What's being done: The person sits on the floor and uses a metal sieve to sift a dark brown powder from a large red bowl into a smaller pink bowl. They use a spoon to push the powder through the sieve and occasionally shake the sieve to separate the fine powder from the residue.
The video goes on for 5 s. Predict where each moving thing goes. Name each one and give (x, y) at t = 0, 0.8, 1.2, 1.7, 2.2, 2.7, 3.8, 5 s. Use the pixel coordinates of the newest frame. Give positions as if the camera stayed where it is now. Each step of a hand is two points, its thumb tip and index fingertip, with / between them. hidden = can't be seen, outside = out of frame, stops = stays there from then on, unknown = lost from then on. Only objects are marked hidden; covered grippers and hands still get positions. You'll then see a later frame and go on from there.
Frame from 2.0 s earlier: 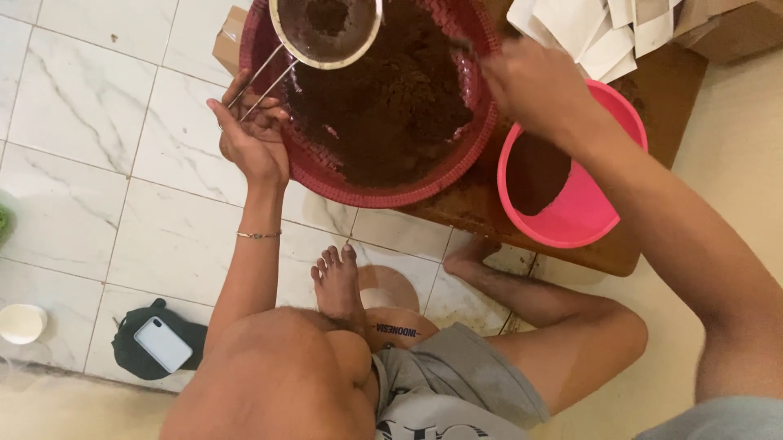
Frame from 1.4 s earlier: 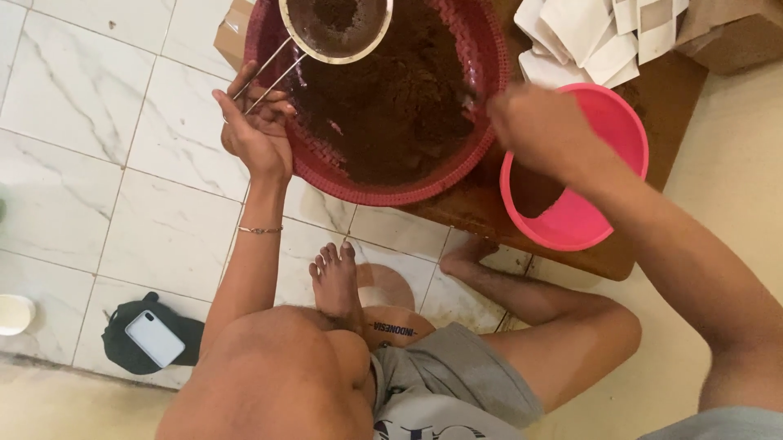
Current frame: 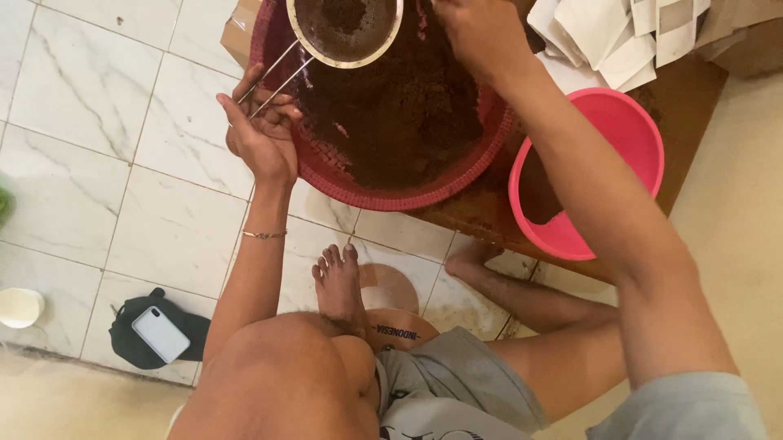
metal sieve: (344, 18) (341, 10) (345, 19) (343, 16) (346, 19) (343, 16) (341, 16) (320, 6)
metal spoon: hidden outside (475, 89) (481, 16) (488, 110) (472, 10) hidden (409, 51)

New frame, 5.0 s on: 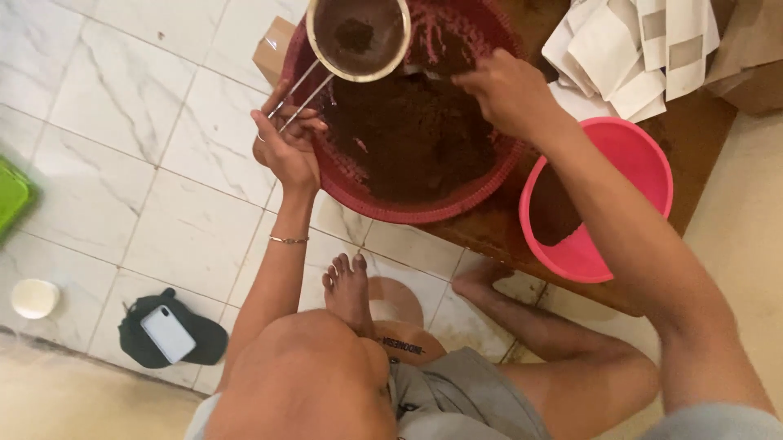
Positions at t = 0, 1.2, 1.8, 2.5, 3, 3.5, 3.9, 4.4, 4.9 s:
metal sieve: (357, 33) (347, 28) (347, 31) (343, 35) (346, 39) (339, 34) (347, 31) (360, 30) (363, 34)
metal spoon: (434, 76) (445, 16) (445, 24) (415, 73) (397, 102) (395, 100) (393, 99) (450, 20) (435, 89)
right hand: (476, 85)/(461, 77) (473, 34)/(460, 18) (475, 31)/(461, 16) unknown

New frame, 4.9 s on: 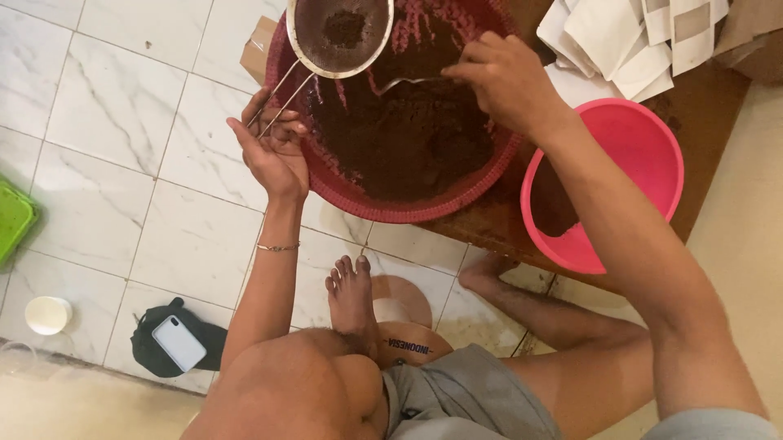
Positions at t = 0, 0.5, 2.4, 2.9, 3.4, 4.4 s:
metal sieve: (340, 27) (343, 28) (343, 22) (344, 23) (347, 26) (375, 23)
metal spoon: (420, 81) outside hidden (477, 74) (483, 85) (515, 101)
left hand: (228, 122)/(263, 87) (232, 122)/(267, 90) (225, 116)/(264, 83) (226, 118)/(263, 84) (218, 119)/(261, 87) (205, 71)/(265, 57)
right hand: (471, 76)/(447, 67) (451, 11)/(439, 0) unknown

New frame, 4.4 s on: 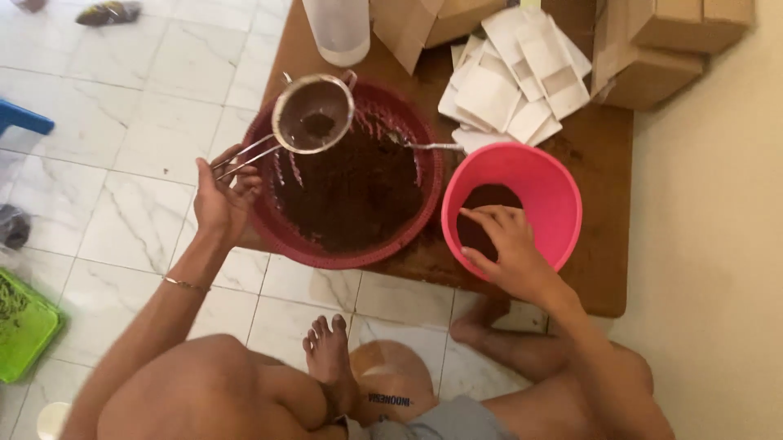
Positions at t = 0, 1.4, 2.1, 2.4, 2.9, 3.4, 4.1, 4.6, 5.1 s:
metal sieve: (313, 114) (371, 155) (404, 180) (421, 185) (445, 191) (491, 180) (519, 180) (530, 180) (523, 178)
left hand: (195, 159)/(238, 146) (240, 182)/(287, 175) (273, 171)/(316, 176) (294, 166)/(334, 174) (318, 161)/(359, 171) (369, 100)/(405, 127) (396, 107)/(429, 135) (415, 107)/(440, 133) (413, 106)/(437, 131)
right hand: (463, 247)/(460, 209) (468, 211)/(463, 190) (492, 191)/(487, 169) (495, 194)/(494, 166) (512, 199)/(512, 168) (560, 215)/(558, 159) (572, 206)/(575, 153) (584, 217)/(579, 155) (578, 231)/(584, 160)

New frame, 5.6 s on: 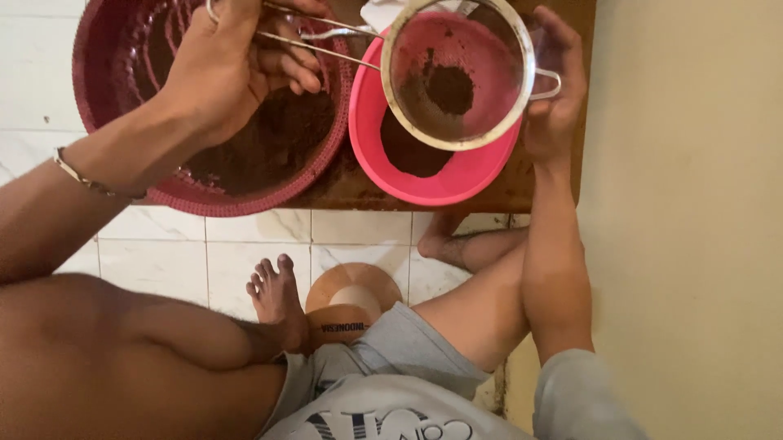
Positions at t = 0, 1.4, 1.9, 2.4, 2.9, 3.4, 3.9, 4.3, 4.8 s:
metal sieve: (458, 71) (446, 66) (442, 71) (431, 65) (428, 68) (431, 77) (427, 80) (431, 62) (427, 71)
left hand: outside/(313, 12) (258, 8)/(291, 32) (251, 8)/(286, 44) outside/(287, 12) outside/(289, 21) outside/(288, 12) outside/(284, 11) outside/(289, 17) outside/(279, 11)
right hand: (535, 122)/(538, 17) (537, 109)/(535, 10) (525, 109)/(516, 11) (521, 109)/(510, 12) (518, 118)/(507, 24) (513, 109)/(507, 14) (515, 115)/(505, 13) (520, 110)/(505, 16) (516, 117)/(505, 10)

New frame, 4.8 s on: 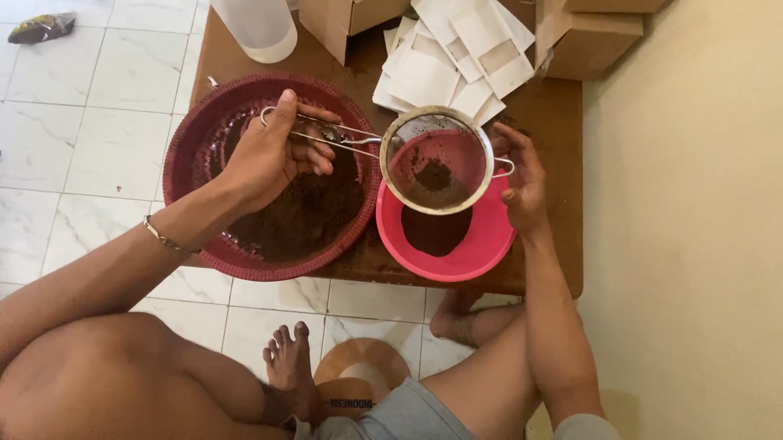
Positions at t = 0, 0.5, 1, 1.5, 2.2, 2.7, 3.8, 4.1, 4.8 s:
metal sieve: (436, 160) (437, 168) (438, 169) (437, 171) (433, 172) (436, 171) (443, 152) (444, 150) (455, 158)
left hand: (284, 90)/(332, 112) (288, 94)/(336, 117) (288, 94)/(335, 115) (289, 94)/(336, 118) (288, 97)/(335, 120) (290, 99)/(336, 121) (297, 84)/(341, 111) (302, 84)/(346, 110) (306, 91)/(350, 112)
right hand: (503, 199)/(496, 123) (501, 201)/(492, 127) (504, 204)/(498, 125) (504, 200)/(497, 125) (501, 207)/(494, 126) (499, 198)/(498, 124) (505, 199)/(502, 132) (508, 202)/(502, 132) (523, 205)/(510, 129)

